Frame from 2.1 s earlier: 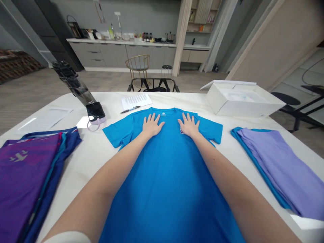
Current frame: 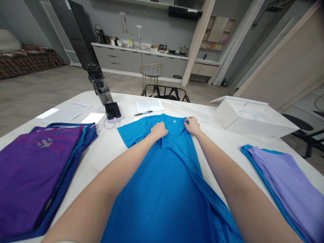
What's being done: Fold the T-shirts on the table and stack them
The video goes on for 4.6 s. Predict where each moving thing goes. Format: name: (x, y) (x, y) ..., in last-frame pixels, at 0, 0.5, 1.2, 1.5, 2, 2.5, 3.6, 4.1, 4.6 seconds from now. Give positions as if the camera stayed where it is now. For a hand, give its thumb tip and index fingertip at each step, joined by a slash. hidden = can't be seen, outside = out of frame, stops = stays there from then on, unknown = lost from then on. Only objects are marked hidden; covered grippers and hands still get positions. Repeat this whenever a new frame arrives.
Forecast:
bright blue T-shirt with chest logos: (165, 175) (162, 177) (163, 178) (164, 190) (161, 205) (164, 218) (168, 191) (161, 191) (158, 175)
left hand: (166, 132)/(164, 127) (166, 121)/(162, 120) (156, 122)/(155, 113) (167, 142)/(173, 143) (183, 176)/(187, 174) (181, 178)/(186, 176) (180, 222)/(174, 211) (163, 153)/(164, 147) (157, 125)/(154, 124)
right hand: (184, 122)/(184, 121) (184, 120)/(184, 120) (184, 122)/(185, 118) (181, 146)/(182, 147) (203, 203)/(204, 199) outside outside (175, 162)/(172, 156) (183, 123)/(182, 119)

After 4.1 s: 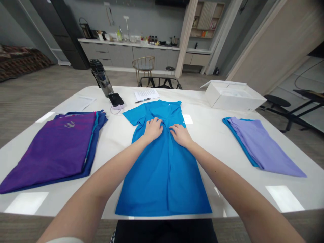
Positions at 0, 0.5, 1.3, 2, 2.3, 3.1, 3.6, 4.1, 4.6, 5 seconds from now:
bright blue T-shirt with chest logos: (163, 152) (160, 147) (158, 145) (156, 142) (165, 142) (167, 144) (168, 147) (169, 153) (170, 158) (171, 149)
left hand: (162, 125)/(163, 122) (155, 108)/(153, 108) (136, 109)/(133, 109) (134, 98)/(133, 101) (161, 87)/(160, 91) (160, 100)/(159, 101) (166, 112)/(165, 110) (159, 147)/(155, 145) (154, 163)/(152, 159) (160, 188)/(160, 186)
right hand: (171, 131)/(169, 128) (176, 105)/(176, 102) (151, 106)/(149, 106) (145, 100)/(144, 100) (162, 94)/(161, 97) (176, 104)/(177, 104) (174, 113)/(173, 113) (168, 139)/(164, 135) (165, 149)/(162, 147) (169, 160)/(165, 155)

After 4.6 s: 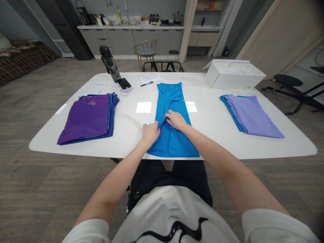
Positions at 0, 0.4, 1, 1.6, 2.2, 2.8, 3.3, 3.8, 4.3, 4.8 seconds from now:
bright blue T-shirt with chest logos: (171, 126) (171, 116) (173, 118) (175, 119) (175, 118) (175, 118) (176, 119) (176, 118) (175, 106) (173, 107)
left hand: (158, 128)/(157, 126) (163, 140)/(163, 140) (167, 152)/(170, 149) (168, 153)/(171, 149) (165, 155)/(165, 150) (160, 157)/(164, 155) (154, 151)/(165, 154) (165, 147)/(167, 149) (166, 107)/(163, 110) (164, 111)/(160, 114)
right hand: (167, 119)/(164, 118) (170, 126)/(167, 124) (173, 138)/(170, 135) (176, 147)/(173, 146) (183, 153)/(178, 149) (183, 154)/(178, 153) (192, 150)/(186, 153) (196, 147)/(193, 148) (187, 111)/(188, 113) (184, 114)/(186, 115)

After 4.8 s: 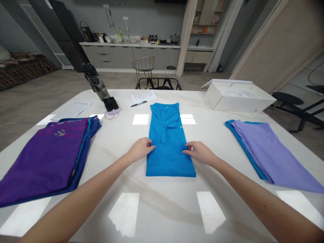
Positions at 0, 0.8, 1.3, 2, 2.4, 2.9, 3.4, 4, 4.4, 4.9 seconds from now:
bright blue T-shirt with chest logos: (168, 140) (167, 119) (167, 122) (166, 123) (166, 123) (166, 119) (165, 118) (166, 120) (166, 120) (167, 123)
left hand: (155, 145)/(150, 149) (158, 99)/(159, 100) (161, 103)/(164, 100) (165, 109)/(167, 107) (166, 115)/(165, 110) (165, 121)/(166, 116) (166, 126)/(167, 121) (161, 132)/(160, 124) (164, 141)/(163, 132) (152, 142)/(157, 135)
right hand: (182, 150)/(184, 149) (176, 101)/(178, 103) (173, 102)/(173, 98) (165, 110)/(164, 107) (166, 115)/(167, 110) (168, 120)/(169, 114) (167, 126)/(167, 120) (174, 130)/(177, 123) (169, 139)/(169, 131) (182, 142)/(181, 135)

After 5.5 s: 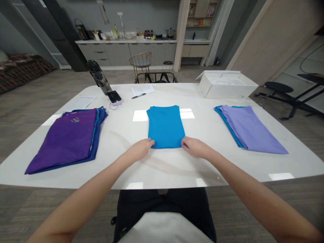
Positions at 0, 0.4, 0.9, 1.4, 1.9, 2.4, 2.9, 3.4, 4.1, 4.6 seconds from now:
bright blue T-shirt with chest logos: (166, 126) (167, 137) (167, 140) (168, 138) (229, 123) outside (318, 146) (251, 125) (257, 121) (249, 127)
left hand: (146, 147)/(154, 148) (156, 128)/(158, 126) (155, 120)/(151, 116) (155, 116)/(155, 114) (214, 97)/(210, 94) (300, 106)/(284, 106) (283, 116)/(282, 118) (231, 105)/(228, 99) (255, 144)/(259, 139) (194, 135)/(197, 134)
right hand: (183, 145)/(183, 148) (178, 130)/(178, 129) (175, 117)/(175, 114) (178, 118)/(180, 119) (272, 103)/(263, 106) outside outside (252, 112)/(257, 107) (267, 135)/(267, 127) (219, 132)/(216, 129)

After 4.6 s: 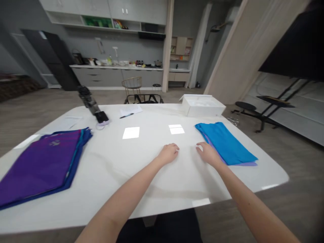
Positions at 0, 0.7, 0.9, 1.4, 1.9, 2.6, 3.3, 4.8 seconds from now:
dark purple T-shirt: hidden (37, 166) (47, 165) (58, 154) (133, 144) (146, 147) (144, 144) (151, 132)
left hand: (177, 152)/(179, 150) (48, 155)/(52, 152) (40, 158)/(43, 158) (93, 143)/(97, 144) (144, 143)/(147, 144) (168, 140)/(166, 138) (137, 131)/(136, 128) (137, 116)/(137, 114)
right hand: (198, 147)/(196, 145) (79, 153)/(78, 152) (67, 152)/(68, 150) (93, 147)/(90, 147) (164, 143)/(163, 140) (171, 145)/(172, 132) (162, 135)/(164, 136) (171, 114)/(176, 115)

